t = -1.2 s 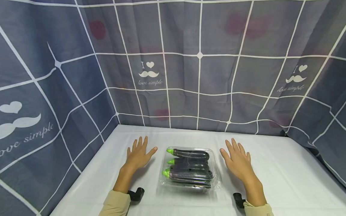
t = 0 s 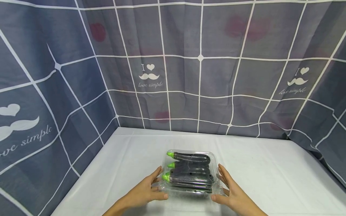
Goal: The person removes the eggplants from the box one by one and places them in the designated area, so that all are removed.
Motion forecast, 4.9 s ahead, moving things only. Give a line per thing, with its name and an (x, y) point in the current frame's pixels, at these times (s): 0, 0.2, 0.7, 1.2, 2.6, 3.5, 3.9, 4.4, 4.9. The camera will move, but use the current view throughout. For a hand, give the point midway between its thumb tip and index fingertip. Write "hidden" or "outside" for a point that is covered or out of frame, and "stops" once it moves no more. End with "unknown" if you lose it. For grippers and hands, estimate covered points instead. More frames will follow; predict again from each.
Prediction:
clear plastic clamshell box: (189, 173) (189, 173) (189, 173) (189, 173) (191, 171) (191, 170) (191, 170) (189, 168) (188, 162)
right hand: (215, 180) (215, 181) (214, 180) (214, 180) (217, 177) (217, 176) (217, 176) (223, 175) (217, 177)

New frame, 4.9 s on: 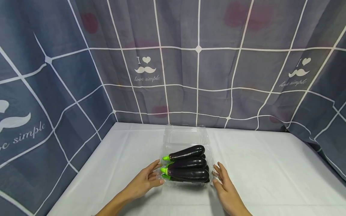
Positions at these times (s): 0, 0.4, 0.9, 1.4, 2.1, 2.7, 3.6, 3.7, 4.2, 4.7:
left hand: (160, 170) (160, 170) (160, 167) (164, 164) stops
right hand: (215, 171) (214, 173) (214, 169) (207, 151) (183, 143) (182, 150) stops

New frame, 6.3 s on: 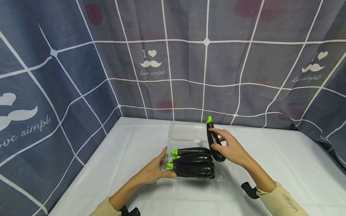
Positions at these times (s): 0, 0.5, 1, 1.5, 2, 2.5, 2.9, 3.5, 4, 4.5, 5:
dark purple eggplant: (215, 141) (218, 143) (223, 144) (229, 149) (231, 157) (231, 164) (228, 166) stops
right hand: (210, 138) (213, 139) (219, 141) (225, 144) (226, 152) (225, 161) (222, 163) stops

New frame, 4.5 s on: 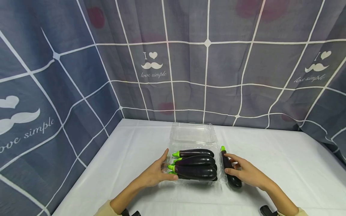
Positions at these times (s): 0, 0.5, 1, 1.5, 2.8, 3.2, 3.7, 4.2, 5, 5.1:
dark purple eggplant: (195, 161) (195, 161) (195, 161) (195, 161) (195, 161) (195, 161) (193, 160) (193, 156) (194, 153) (194, 153)
right hand: (224, 164) (225, 165) (229, 165) (228, 165) (210, 153) (195, 152) (188, 156) (189, 157) (193, 155) (193, 155)

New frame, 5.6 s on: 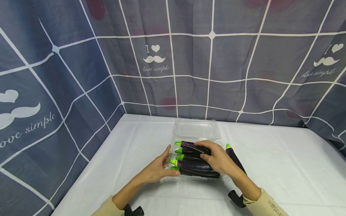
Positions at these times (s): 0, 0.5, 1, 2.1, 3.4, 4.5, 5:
dark purple eggplant: (197, 148) (199, 146) (205, 140) (212, 140) (233, 147) (249, 161) (247, 165)
right hand: (197, 151) (198, 149) (201, 141) (207, 139) (230, 143) (246, 155) (243, 158)

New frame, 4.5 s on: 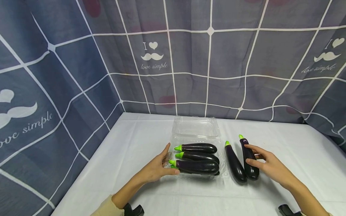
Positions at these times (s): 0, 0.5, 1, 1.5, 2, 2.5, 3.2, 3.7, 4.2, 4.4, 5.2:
dark purple eggplant: (249, 158) (247, 163) (245, 162) (244, 162) (244, 163) (240, 161) stops
right hand: (245, 153) (242, 155) (242, 157) (241, 158) (241, 158) (237, 158) (237, 157) (239, 157) (238, 153) (232, 149) (204, 149)

